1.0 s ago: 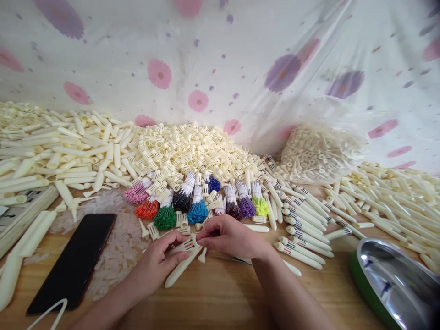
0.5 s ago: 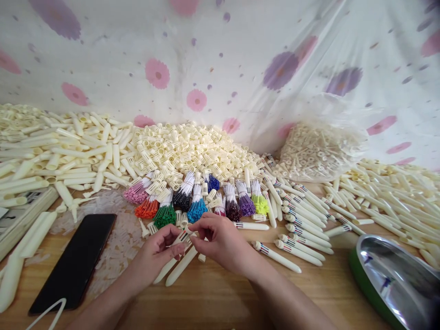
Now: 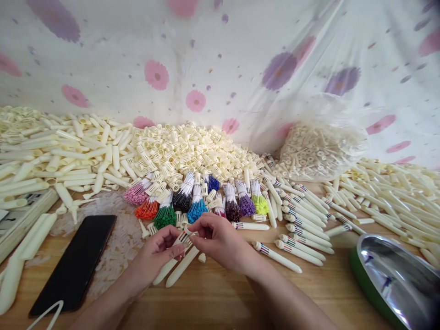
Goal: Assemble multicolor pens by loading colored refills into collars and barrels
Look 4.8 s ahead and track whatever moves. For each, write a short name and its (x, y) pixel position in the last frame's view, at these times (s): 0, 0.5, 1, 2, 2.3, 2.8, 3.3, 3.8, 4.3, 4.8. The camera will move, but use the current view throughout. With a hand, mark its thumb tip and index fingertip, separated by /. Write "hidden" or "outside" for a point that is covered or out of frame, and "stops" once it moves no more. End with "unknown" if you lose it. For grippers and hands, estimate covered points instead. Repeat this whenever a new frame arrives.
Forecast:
cream pen barrel with slotted collar: (175, 244) (179, 248) (172, 230) (209, 240) (208, 238) (208, 238) (207, 236) (202, 226) (205, 224) (207, 225)
blue-tipped pen refill: hidden hidden hidden hidden hidden hidden (210, 183) (247, 198) (242, 199) (236, 202)
left hand: (188, 245)/(183, 245) (188, 250)/(186, 246) (178, 230)/(176, 232) (216, 219)/(216, 225) (212, 220)/(213, 224) (212, 219)/(212, 227) (211, 219)/(213, 228) (212, 223)/(211, 219) (211, 225)/(211, 221) (213, 227)/(215, 224)
right hand: (193, 239)/(189, 238) (206, 242)/(196, 245) (226, 208)/(218, 203) (222, 186)/(215, 185) (214, 180)/(211, 181) (215, 180)/(209, 179) (213, 189)/(210, 192) (268, 187)/(273, 183) (260, 186)/(263, 185) (251, 189)/(252, 186)

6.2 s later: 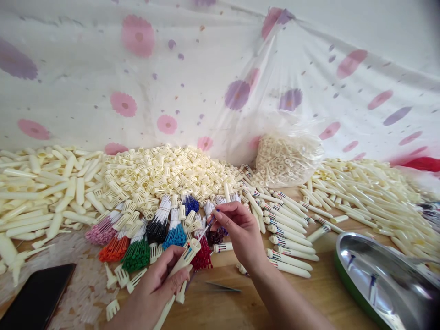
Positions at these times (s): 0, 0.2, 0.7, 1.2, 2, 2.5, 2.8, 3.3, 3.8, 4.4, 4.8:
cream pen barrel with slotted collar: (181, 262) (181, 261) (180, 261) (174, 257) (161, 253) (156, 262) (158, 261) (162, 261) (163, 263) (170, 274) (171, 274)
teal tweezers: (223, 288) (223, 288) (223, 288) (223, 288) (223, 288) (211, 285) (220, 251) (203, 256) (202, 257) (206, 261) (206, 261)
blue-tipped pen refill: (205, 232) (205, 230) (201, 233) (191, 240) hidden hidden hidden hidden hidden hidden hidden
left hand: (188, 264)/(192, 257) (188, 261)/(192, 256) (185, 261)/(188, 258) (179, 259)/(182, 251) (173, 255)/(172, 250) (163, 264)/(159, 260) (167, 265)/(162, 260) (171, 264)/(169, 258) (174, 265)/(171, 260) (178, 286)/(184, 289) (176, 287)/(187, 268)
right hand: (215, 213)/(218, 212) (214, 213)/(217, 213) (204, 225)/(208, 224) (194, 235)/(194, 247) (207, 231)/(215, 248) (219, 288)/(221, 284) (227, 256)/(220, 253) (206, 260)/(207, 261) (206, 259)/(208, 262) (212, 259)/(215, 268) (209, 261)/(209, 262)

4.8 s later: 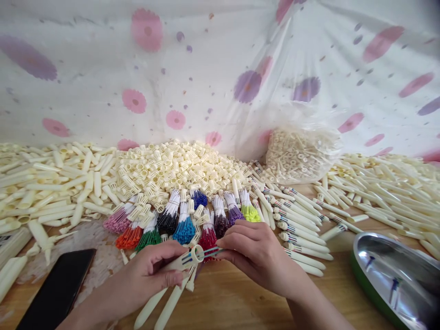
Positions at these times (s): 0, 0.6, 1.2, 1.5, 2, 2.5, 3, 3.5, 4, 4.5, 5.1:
cream pen barrel with slotted collar: (181, 262) (176, 256) (169, 244) (169, 244) (192, 256) (193, 266) (194, 265) (187, 246) (191, 252) stops
teal tweezers: (215, 251) (210, 251) (221, 243) (225, 287) stops
red-tipped pen refill: hidden hidden hidden hidden hidden (214, 247) (217, 252) (226, 219) (212, 229) (213, 227) (202, 232)
left hand: (186, 274)/(196, 258) (188, 262)/(186, 257) (179, 247)/(179, 240) (178, 248)/(177, 239) (203, 254)/(201, 249) (204, 252)/(203, 247) (205, 253)/(205, 247) (191, 252)/(196, 243) (194, 255)/(200, 246) (197, 257)/(199, 262) (193, 253)/(201, 241)
right hand: (218, 252)/(218, 252) (212, 261)/(207, 252) (219, 255)/(220, 253) (226, 280)/(227, 277) (216, 239)/(210, 239) (221, 257)/(212, 251) (238, 258)/(227, 253) (246, 212)/(248, 209) (220, 221)/(219, 219) (218, 223)/(217, 222) (202, 229)/(208, 234)

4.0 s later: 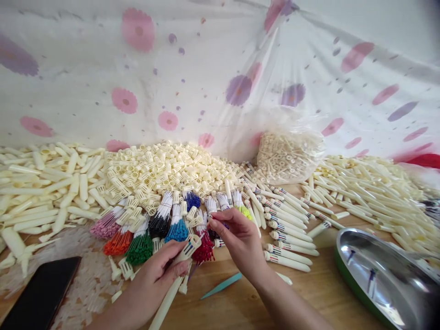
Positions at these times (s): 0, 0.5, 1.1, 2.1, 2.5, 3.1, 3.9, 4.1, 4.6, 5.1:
cream pen barrel with slotted collar: (184, 255) (184, 254) (181, 253) (182, 258) (181, 258) (169, 258) (180, 257) (181, 258) stops
teal tweezers: (223, 285) (223, 285) (223, 285) (223, 285) (223, 285) (216, 290) (217, 238) (218, 245) stops
red-tipped pen refill: (204, 231) (205, 228) (195, 234) (194, 242) (193, 243) hidden hidden hidden hidden hidden
left hand: (187, 259)/(193, 249) (189, 260)/(192, 265) (185, 257)/(194, 244) (187, 263)/(196, 248) (185, 264)/(192, 249) (174, 259)/(176, 254) (175, 254)/(186, 250) (176, 254)/(188, 255) (178, 255)/(188, 254) (180, 255)/(191, 256)
right hand: (212, 222)/(212, 221) (210, 224)/(210, 224) (195, 232)/(201, 236) (199, 237)/(197, 245) (196, 242)/(203, 253) (211, 287)/(216, 276) (224, 240)/(221, 238) (225, 242)/(221, 243) stops

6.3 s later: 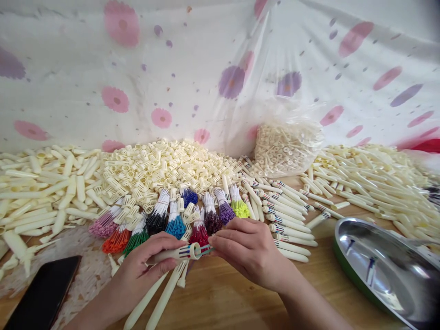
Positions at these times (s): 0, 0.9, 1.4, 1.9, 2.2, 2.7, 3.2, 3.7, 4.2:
cream pen barrel with slotted collar: (178, 253) (167, 235) (173, 238) (175, 239) (174, 238) (177, 242) (200, 248) (195, 241) (200, 249)
teal tweezers: (208, 248) (221, 268) (226, 276) stops
dark brown-tipped pen refill: hidden hidden hidden hidden hidden (207, 227) (212, 236) (236, 224) (229, 222)
left hand: (175, 256)/(183, 247) (169, 235)/(169, 228) (175, 238)/(175, 233) (178, 238)/(178, 236) (176, 238)/(176, 234) (182, 238)/(183, 238) (205, 230)/(206, 231) (201, 240)/(202, 244) (205, 249)/(204, 252)
right hand: (215, 247)/(212, 246) (215, 283)/(214, 272) (225, 220)/(220, 219) (220, 222)/(217, 223) (221, 225)/(216, 226) (211, 234)/(212, 238) (216, 254)/(215, 260) (258, 198)/(263, 196) (244, 209)/(250, 208)

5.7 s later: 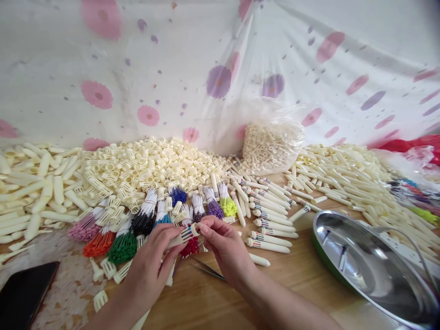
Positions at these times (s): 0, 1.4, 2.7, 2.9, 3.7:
cream pen barrel with slotted collar: (180, 238) (163, 240) (172, 244) (172, 246) (176, 252)
teal tweezers: (209, 270) (221, 245) (206, 243) stops
left hand: (178, 243)/(185, 235) (164, 241)/(165, 237) (171, 248)/(179, 241) (173, 249)/(179, 241) (175, 258)/(185, 249)
right hand: (200, 227)/(200, 233) (218, 248)/(212, 247) (212, 243)/(210, 248) stops

